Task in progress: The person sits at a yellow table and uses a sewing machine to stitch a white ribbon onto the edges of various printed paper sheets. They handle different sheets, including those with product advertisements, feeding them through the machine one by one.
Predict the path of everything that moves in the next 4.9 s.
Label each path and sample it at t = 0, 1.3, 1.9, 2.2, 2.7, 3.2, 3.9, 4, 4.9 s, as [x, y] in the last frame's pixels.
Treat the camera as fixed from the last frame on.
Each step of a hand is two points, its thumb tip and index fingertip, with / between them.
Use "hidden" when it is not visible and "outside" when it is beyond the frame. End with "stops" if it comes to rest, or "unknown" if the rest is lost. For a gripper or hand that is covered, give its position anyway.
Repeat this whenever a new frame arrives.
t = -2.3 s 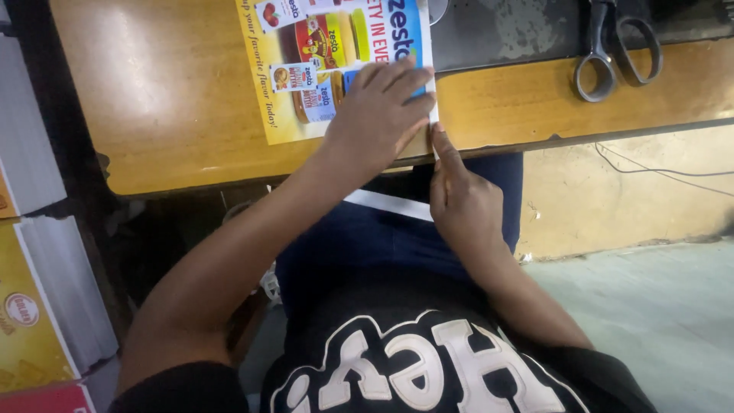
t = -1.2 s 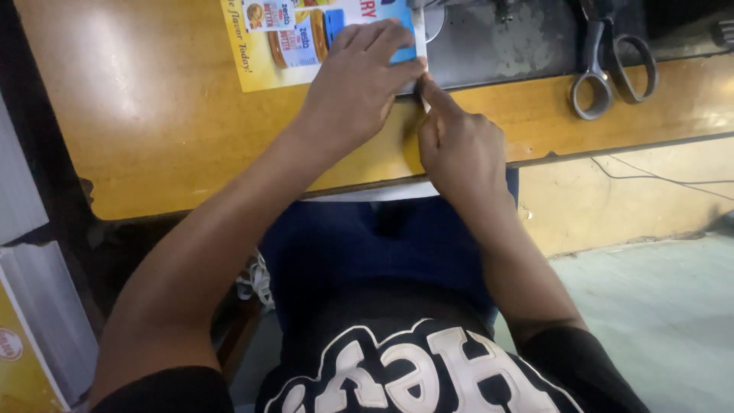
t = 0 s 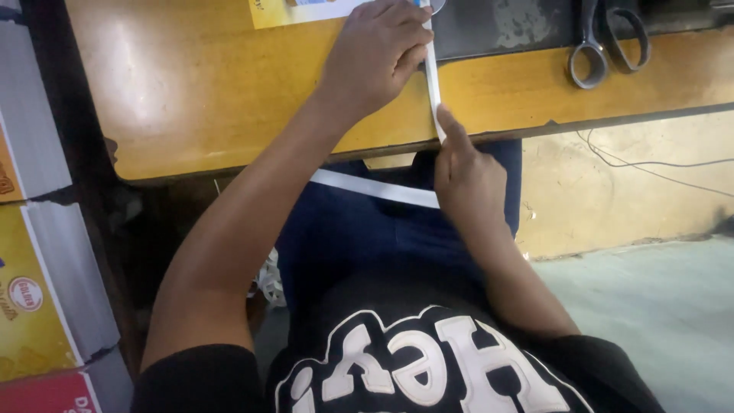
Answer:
purple and orange advertisement sheet: [7, 172] outside outside [312, 122] [351, 126] [349, 120] [349, 116] [348, 115] [342, 67]
white ribbon: [435, 92] [426, 74] [424, 89] [426, 108] [437, 115] [434, 124] [432, 112] stops
left hand: [425, 45]/[425, 48] [26, 131]/outside outside/[0, 131] [395, 145]/[391, 134] [453, 145]/[431, 143] [424, 109]/[424, 71] [437, 128]/[430, 84] [437, 131]/[430, 85] [432, 83]/[422, 36]
right hand: [449, 146]/[444, 111] [443, 176]/[436, 136] [436, 183]/[429, 145] [434, 181]/[435, 139] [446, 173]/[447, 143] [435, 180]/[439, 144] [438, 183]/[440, 149] [438, 183]/[439, 149] [434, 147]/[438, 111]

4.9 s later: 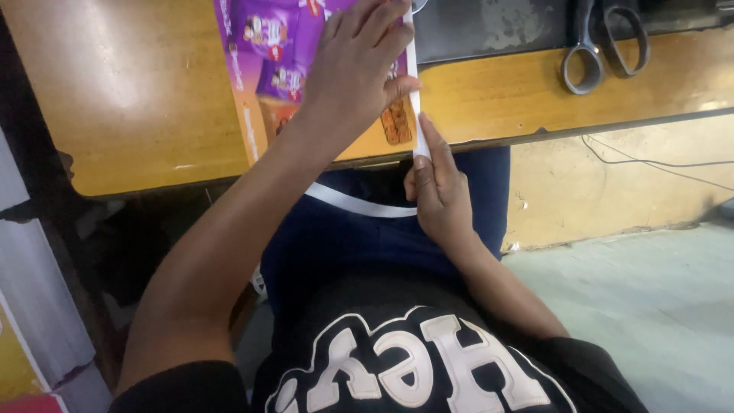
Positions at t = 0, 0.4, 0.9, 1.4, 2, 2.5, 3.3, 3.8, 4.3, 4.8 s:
purple and orange advertisement sheet: [318, 75] [319, 76] [322, 84] [320, 69] [314, 35] [293, 3] hidden hidden hidden hidden
white ribbon: [417, 115] [420, 127] [420, 115] [417, 110] [415, 96] [412, 59] [421, 109] [419, 118] [417, 106] [421, 112]
left hand: [418, 87]/[407, 36] [423, 84]/[403, 61] [425, 129]/[414, 85] [418, 127]/[409, 94] [392, 91]/[408, 81] [382, 36]/[402, 25] [398, 47]/[407, 43] [436, 62]/[405, 49] unknown
right hand: [419, 160]/[424, 119] [419, 170]/[428, 126] [430, 188]/[428, 145] [433, 182]/[423, 138] [426, 131]/[418, 84] [421, 84]/[413, 32] [434, 131]/[423, 89] [429, 163]/[432, 124] [426, 167]/[422, 129] [431, 187]/[427, 147]

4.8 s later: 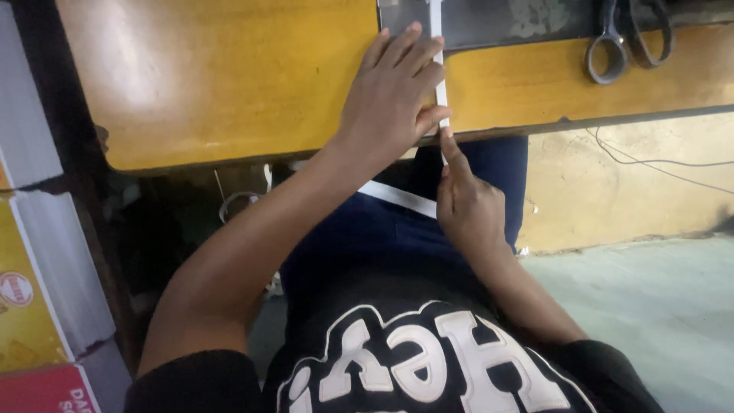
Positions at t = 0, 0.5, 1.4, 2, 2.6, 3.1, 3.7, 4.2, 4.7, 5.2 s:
yellow biscuit advertisement sheet: [21, 293] [21, 293] [21, 293] [21, 293] outside outside outside [341, 105] [353, 104] [352, 87]
white ribbon: [442, 98] [442, 79] [434, 88] [438, 82] [432, 71] [430, 80] [438, 83] [436, 14] [444, 102] [443, 100]
left hand: [446, 108]/[441, 70] [446, 88]/[438, 52] [352, 221]/[347, 219] [38, 211]/outside [23, 229]/outside [40, 276]/outside [119, 135]/[107, 101] [453, 82]/[433, 55] [431, 98]/[434, 55] [436, 83]/[436, 39]
right hand: [450, 173]/[447, 132] [447, 158]/[447, 116] [445, 158]/[443, 112] [447, 156]/[450, 114] stops

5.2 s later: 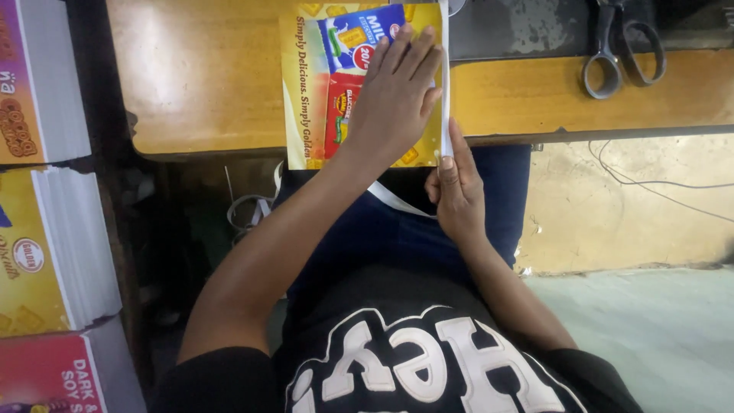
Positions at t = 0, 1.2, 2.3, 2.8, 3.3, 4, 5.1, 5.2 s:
yellow biscuit advertisement sheet: [364, 86] [366, 83] hidden [360, 69] [361, 60] [359, 21] outside outside
white ribbon: [446, 103] [444, 116] [446, 101] [446, 116] [446, 103] [449, 79] [479, 143] [474, 134]
right hand: [447, 160]/[452, 122] [446, 169]/[448, 129] [448, 138]/[451, 104] [450, 170]/[452, 131] [452, 165]/[450, 124] [457, 97]/[448, 62] [490, 78]/[483, 72] [503, 98]/[499, 97]

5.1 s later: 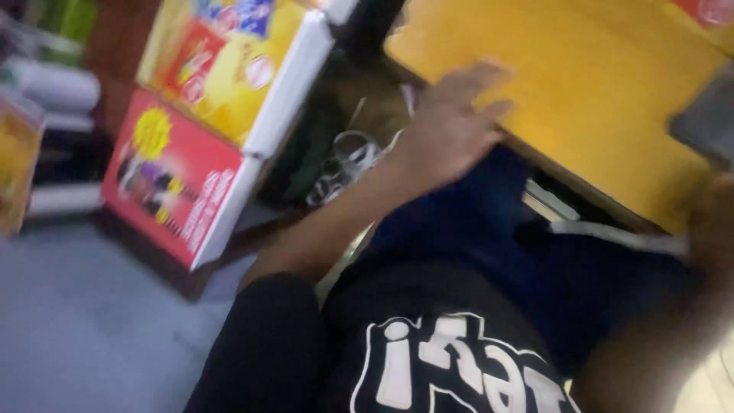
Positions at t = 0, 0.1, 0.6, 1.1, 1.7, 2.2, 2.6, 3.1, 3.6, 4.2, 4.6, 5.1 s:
red soy sauce advertisement sheet: [170, 178] [170, 178] [181, 169] [131, 22] [580, 117] [568, 121] [580, 111] [582, 110] [579, 112] [570, 116] [565, 117] [567, 109]
white ribbon: [631, 239] [624, 226] [688, 199] [706, 165] [702, 180] [706, 188] [703, 186] [700, 191] [688, 190] [695, 172] [694, 172] [700, 168]
left hand: [488, 131]/[503, 105] [381, 126]/[367, 75] [231, 189]/[200, 163] [114, 41]/[122, 46] outside [592, 225]/[669, 171] [630, 232]/[674, 161] [676, 169]/[715, 133] [678, 161]/outside [683, 188]/[720, 149] [673, 187]/[717, 147] [680, 182]/[723, 140]
right hand: [700, 190]/[696, 179] [688, 215]/[683, 212] [673, 234]/[709, 189] [657, 233]/[709, 198] [675, 220]/[700, 197] [691, 227]/[697, 196] [679, 225]/[695, 196] [693, 231]/[691, 196] [654, 223]/[684, 200] [636, 230]/[673, 200] [639, 228]/[671, 202] [646, 222]/[676, 197]

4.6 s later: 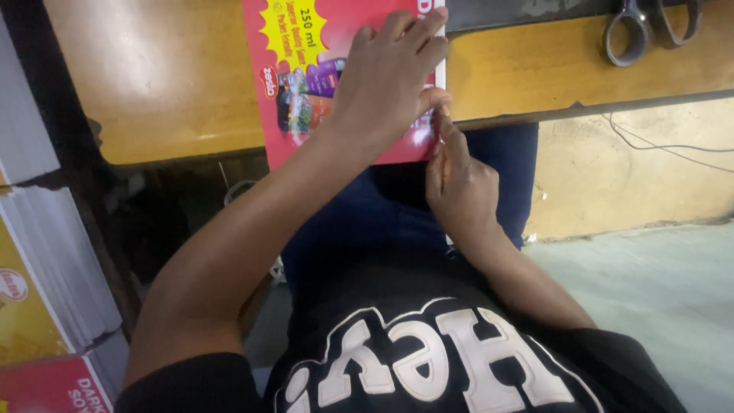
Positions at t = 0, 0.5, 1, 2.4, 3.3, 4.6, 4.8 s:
red soy sauce advertisement sheet: [346, 78] [345, 66] [341, 57] [349, 74] [345, 48] outside outside
white ribbon: [442, 78] [442, 72] [439, 57] [446, 112] [443, 86] [439, 37] [438, 29]
left hand: [443, 96]/[439, 45] [442, 89]/[439, 37] [440, 78]/[434, 30] [449, 77]/[436, 41] [445, 101]/[441, 61] [413, 18]/outside [414, 6]/outside
right hand: [442, 151]/[444, 116] [441, 144]/[444, 109] [440, 131]/[443, 94] [450, 175]/[452, 134] [454, 161]/[447, 113] [448, 63]/[439, 18] [448, 51]/[438, 5]

